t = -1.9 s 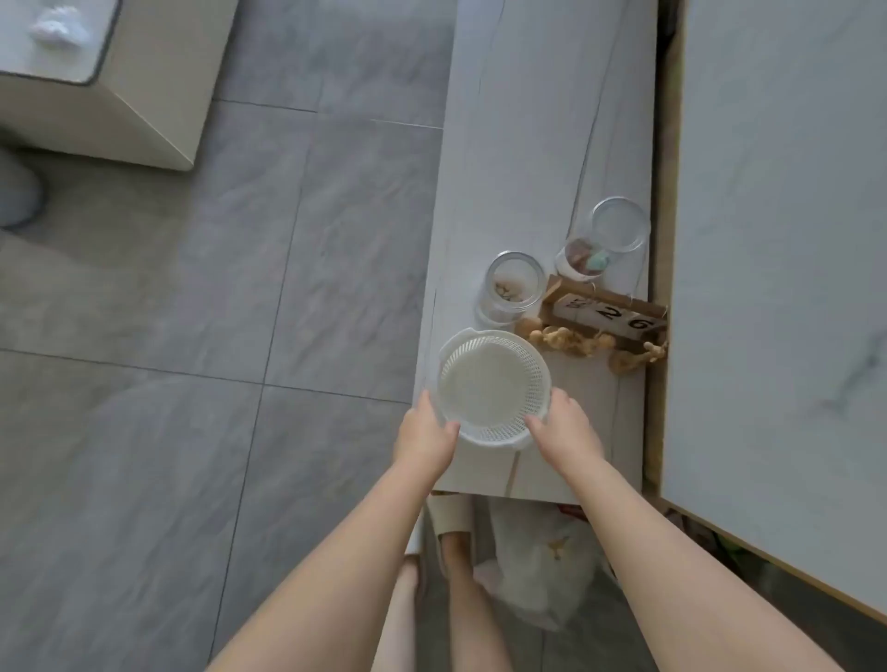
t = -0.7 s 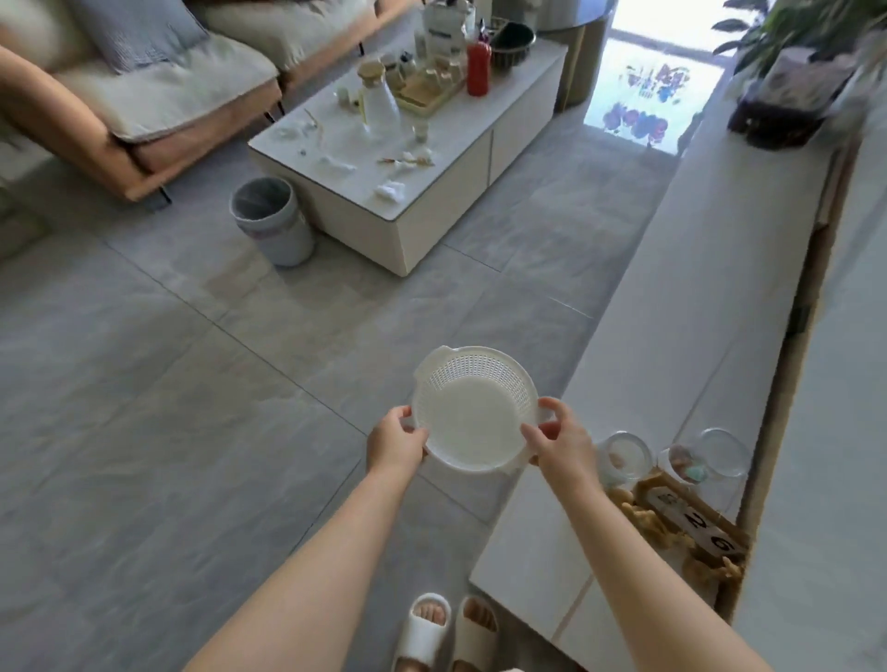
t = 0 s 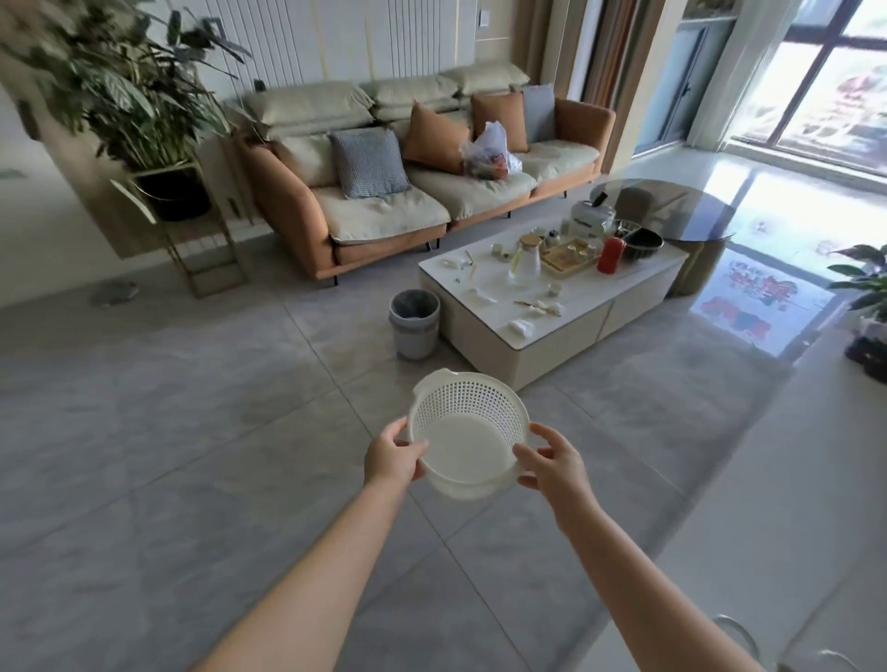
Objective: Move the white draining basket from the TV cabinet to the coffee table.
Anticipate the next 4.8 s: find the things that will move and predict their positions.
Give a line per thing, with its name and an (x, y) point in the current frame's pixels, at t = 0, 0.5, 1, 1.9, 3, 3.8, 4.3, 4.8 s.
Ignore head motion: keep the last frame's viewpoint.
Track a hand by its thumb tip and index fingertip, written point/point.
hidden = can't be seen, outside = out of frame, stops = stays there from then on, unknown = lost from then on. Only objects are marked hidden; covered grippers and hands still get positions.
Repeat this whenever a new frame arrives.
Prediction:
white draining basket: (468, 432) (395, 400) (409, 375) (427, 284) (442, 225) (434, 206) (456, 208) (464, 221)
left hand: (426, 441)/(414, 417) (355, 401)/(347, 378) (372, 374)/(368, 356) (402, 282)/(399, 276) (421, 218)/(419, 216) (417, 201)/(418, 202) (440, 204)/(440, 206) (454, 212)/(451, 221)
right hand: (513, 445)/(525, 424) (433, 412)/(450, 396) (442, 386)/(451, 377) (453, 290)/(460, 278) (461, 230)/(470, 227) (445, 213)/(456, 214) (466, 213)/(476, 213) (475, 228)/(483, 228)

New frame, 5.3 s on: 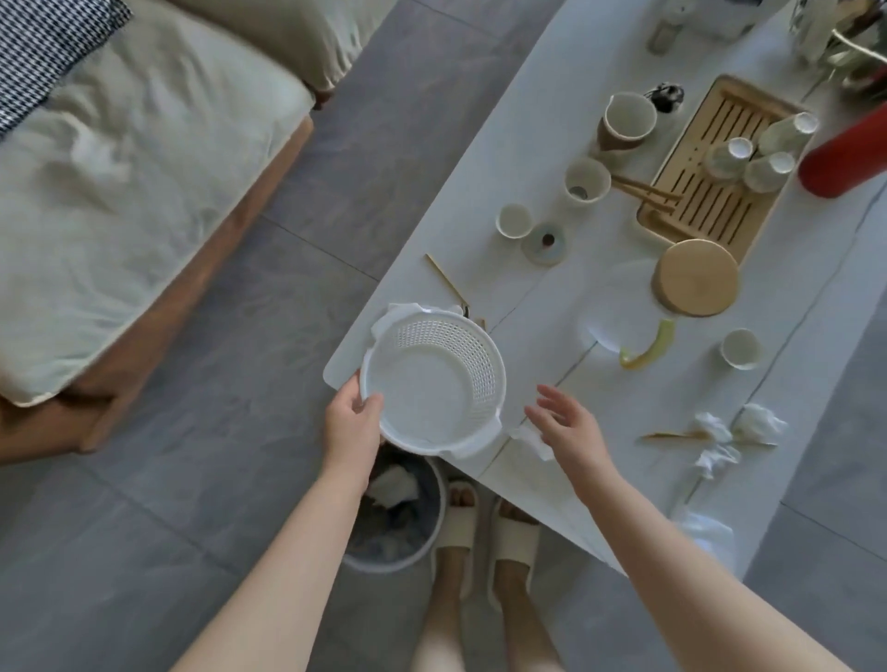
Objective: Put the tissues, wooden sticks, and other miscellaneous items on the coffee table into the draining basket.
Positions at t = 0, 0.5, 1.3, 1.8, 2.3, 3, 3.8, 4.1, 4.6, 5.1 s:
white draining basket: (434, 381) (410, 420) (357, 402) (308, 379) (318, 367) (342, 349) (352, 345) (357, 351) (363, 342) (363, 338)
thin crumpled white tissue: (531, 441) (540, 443) (355, 398) (321, 381) (330, 366) hidden hidden hidden hidden hidden
flat folded white tissue: (413, 322) (413, 322) (413, 322) (407, 322) (402, 324) (358, 353) (370, 357) (372, 355) (382, 347) (383, 344)
small white tissue wad: (452, 317) (452, 317) (452, 317) (452, 317) (452, 317) (422, 335) (388, 356) (381, 393) (385, 390) (389, 386)
short wooden stick with bent tip: (486, 339) (486, 339) (486, 339) (486, 339) (486, 339) (486, 339) (486, 339) (486, 339) (460, 285) (447, 270)
left hand: (379, 398)/(386, 369) (360, 437)/(366, 407) (309, 429)/(323, 404) (263, 400)/(273, 375) (274, 387)/(281, 358) (300, 366)/(308, 337) (313, 367)/(316, 331) (314, 371)/(325, 344) (319, 359)/(330, 334) (314, 352)/(326, 331)
right hand: (526, 406)/(535, 385) (535, 458)/(535, 432) (417, 362)/(404, 349) (416, 339)/(410, 315) (408, 330)/(401, 331) (443, 312)/(438, 305) (392, 336)/(392, 315) (490, 353)/(493, 347) (468, 302)/(466, 298) (460, 283)/(462, 282)

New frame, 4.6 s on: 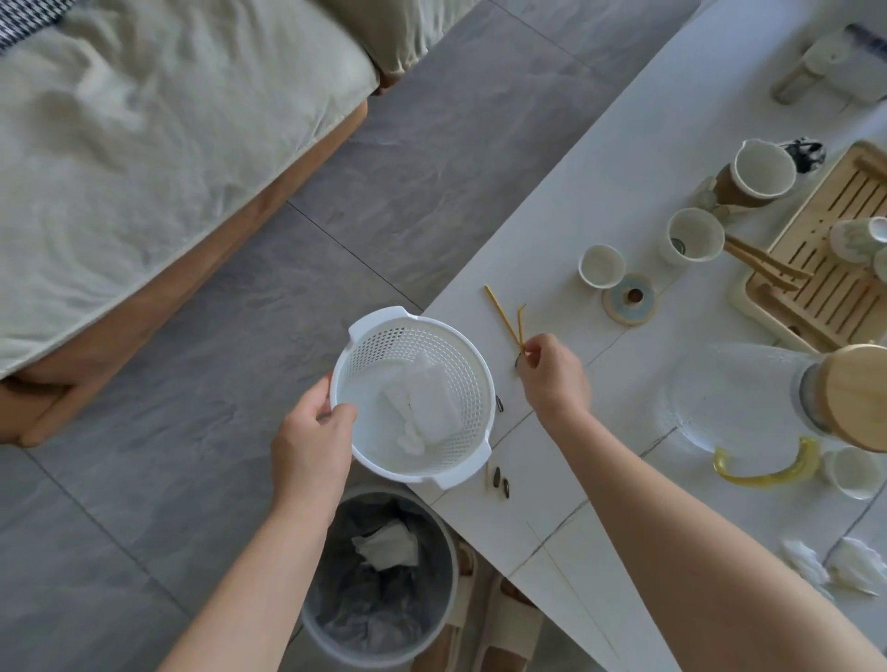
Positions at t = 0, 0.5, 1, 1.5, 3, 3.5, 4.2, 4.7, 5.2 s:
white draining basket: (412, 398) (411, 390) (426, 404) (410, 437) (399, 480) (415, 507) (482, 552) (418, 616) (424, 637)
flat folded white tissue: (425, 399) (423, 392) (422, 413) (415, 441) (411, 482) (429, 506) (482, 544) (434, 610) (443, 635)
small white tissue wad: (410, 442) (414, 436) (409, 454) (405, 473) (391, 508) (402, 527) (464, 559) (407, 622) (412, 632)
short wooden stick with bent tip: (521, 330) (502, 306) (464, 368) (394, 460) (390, 497) (406, 527) (483, 598) (410, 651) outside
short straight wooden stick: (503, 316) (499, 307) (461, 360) (392, 454) (385, 489) (399, 514) (467, 564) (401, 623) (411, 640)
dark sunflower seed shells: (517, 371) (517, 371) (517, 371) (517, 371) (494, 462) (485, 500) (463, 586) (407, 634) (416, 654)
left hand: (350, 412)/(369, 379) (344, 400)/(363, 372) (363, 418)/(364, 379) (337, 444)/(333, 403) (326, 480)/(327, 443) (342, 508)/(345, 467) (404, 558)/(408, 505) (336, 622)/(343, 573) (352, 628)/(371, 604)
right hand: (532, 354)/(528, 348) (523, 328)/(523, 325) (463, 382)/(463, 369) (545, 395)/(541, 378) (481, 467)/(493, 444) (546, 469)/(538, 468) (497, 571)/(480, 544) (547, 500)/(555, 462) (515, 506)/(512, 476)

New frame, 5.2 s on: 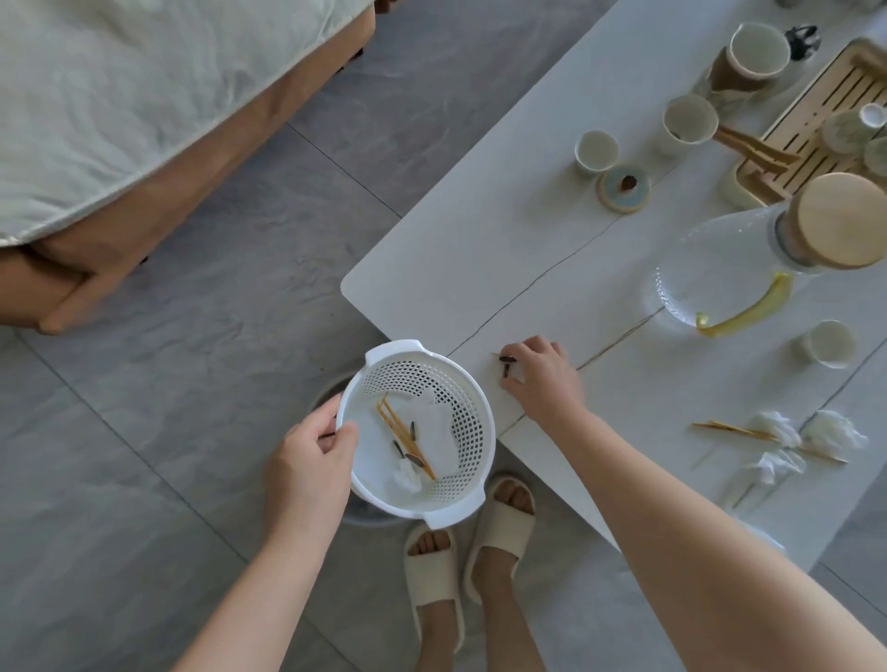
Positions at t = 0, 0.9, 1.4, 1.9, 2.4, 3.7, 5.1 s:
white draining basket: (416, 434) (443, 450) (481, 534) (526, 551) (627, 544) (745, 484) (785, 484)
flat folded white tissue: (432, 431) (454, 458) (491, 525) (536, 542) (637, 537) (766, 491) (800, 490)
small white tissue wad: (406, 477) (428, 498) (472, 581) (522, 597) (627, 601) hidden hidden
short wooden stick with bent tip: (407, 438) (430, 458) (469, 537) (515, 554) (624, 550) (753, 515) (784, 516)
short straight wooden stick: (403, 441) (426, 461) (465, 541) (511, 557) (619, 553) (749, 516) (779, 516)
dark sunflower seed shells: (407, 446) (429, 468) (466, 537) (517, 558) (632, 555) (766, 494) (797, 493)
pair of dark sunflower seed shells: (507, 364) (468, 420) (447, 533) (489, 550) (571, 535) hidden hidden
large crumpled white tissue: (762, 536) (762, 536) (762, 536) (762, 536) (762, 536) (652, 472) (671, 472)
bunch of crumpled white tissues: (801, 442) (801, 442) (801, 442) (801, 442) (801, 442) (801, 442) outside
left hand: (350, 426)/(368, 397) (376, 439)/(386, 401) (412, 534)/(417, 486) (456, 549)/(477, 518) (561, 541)/(563, 490) (699, 459)/(693, 422) (732, 458)/(728, 420)
right hand: (506, 371)/(504, 348) (472, 434)/(463, 407) (546, 413)/(520, 372) (574, 423)/(555, 403) (661, 533)/(646, 507) (791, 470)/(782, 449) outside

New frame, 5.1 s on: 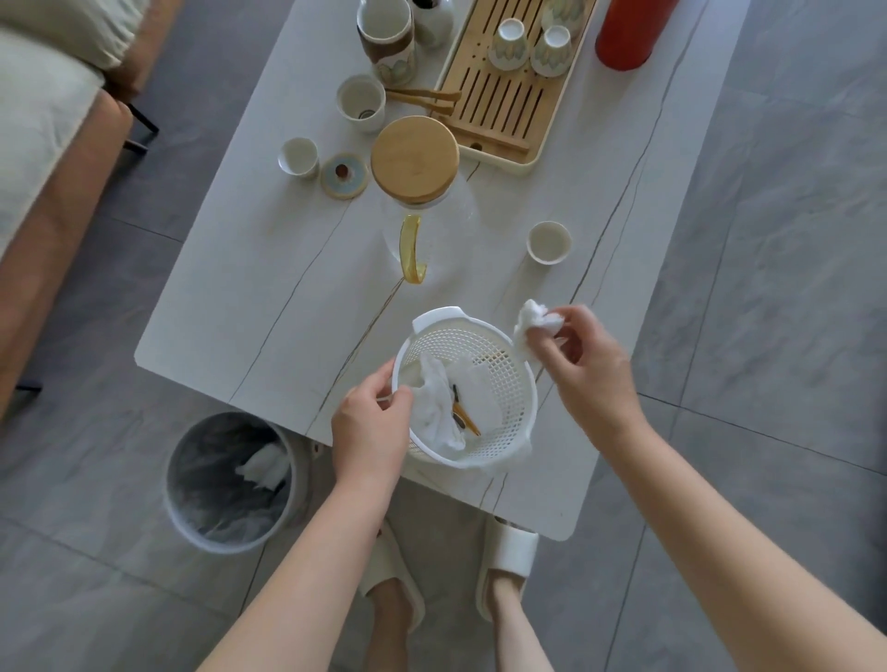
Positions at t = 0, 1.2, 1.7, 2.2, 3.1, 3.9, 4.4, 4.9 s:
white draining basket: (464, 391) (401, 425) (384, 449) (327, 468) (304, 453) (357, 439) (398, 430) (442, 531)
flat folded white tissue: (478, 391) (416, 416) (401, 442) hidden hidden hidden hidden hidden
short wooden stick with bent tip: (468, 418) (414, 445) (391, 473) (335, 496) (313, 474) (366, 462) (436, 455) (525, 581)
short straight wooden stick: (464, 420) (410, 446) (387, 475) (332, 499) (310, 475) (364, 465) (432, 459) (514, 587)
dark sunflower seed shells: (456, 398) (402, 429) hidden hidden hidden hidden hidden hidden
large crumpled white tissue: (434, 409) (377, 425) (364, 442) (314, 460) (297, 441) (338, 433) (379, 415) (374, 434)
bunch of crumpled white tissues: (535, 324) (390, 468) (365, 495) (308, 520) (284, 498) (342, 486) (412, 492) outside
pair of long wooden chopsticks: hidden (524, 367) (499, 373) (343, 454) (323, 440) (369, 425) (420, 406) (452, 440)
thin toothpick: (478, 381) (478, 381) (478, 381) (478, 381) (468, 387) (453, 390) (433, 396) hidden
thin toothpick: (498, 420) (498, 420) (498, 420) (498, 420) hidden (482, 380) (452, 428) hidden
left hand: (403, 388)/(406, 355) (338, 424)/(338, 394) (322, 446)/(327, 411) (263, 471)/(269, 434) (250, 454)/(253, 423) (293, 443)/(300, 411) (328, 450)/(317, 409) (250, 604)/(197, 458)
right hand: (532, 329)/(540, 328) (544, 380)/(541, 376) (484, 377)/(482, 384) (391, 441)/(384, 447) (484, 383)/(473, 368) (491, 396)/(494, 404) (429, 409)/(422, 405) (658, 631)/(666, 506)

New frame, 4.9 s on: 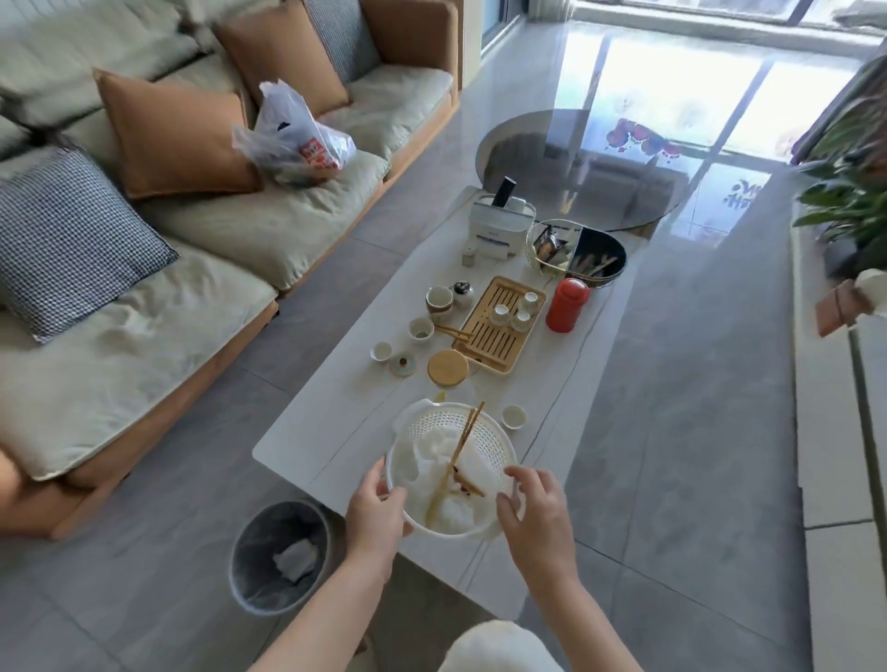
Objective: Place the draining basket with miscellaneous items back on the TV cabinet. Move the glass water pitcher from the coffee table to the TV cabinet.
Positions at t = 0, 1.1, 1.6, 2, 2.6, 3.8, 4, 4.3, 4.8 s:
white draining basket: (452, 468) outside outside hidden hidden outside outside stops
short wooden stick with bent tip: (470, 484) outside outside hidden hidden outside outside hidden hidden
short straight wooden stick: (467, 485) outside outside hidden hidden outside outside hidden hidden
large crumpled white tissue: (427, 464) (636, 627) outside outside outside outside outside outside hidden
bunch of crumpled white tissues: (457, 510) outside outside hidden hidden outside outside outside hidden
pair of long wooden chopsticks: (455, 461) outside outside hidden hidden outside outside stops
left hand: (402, 482)/(392, 447) (601, 610)/(613, 573) outside outside unknown
right hand: (497, 493)/(503, 467) outside outside unknown

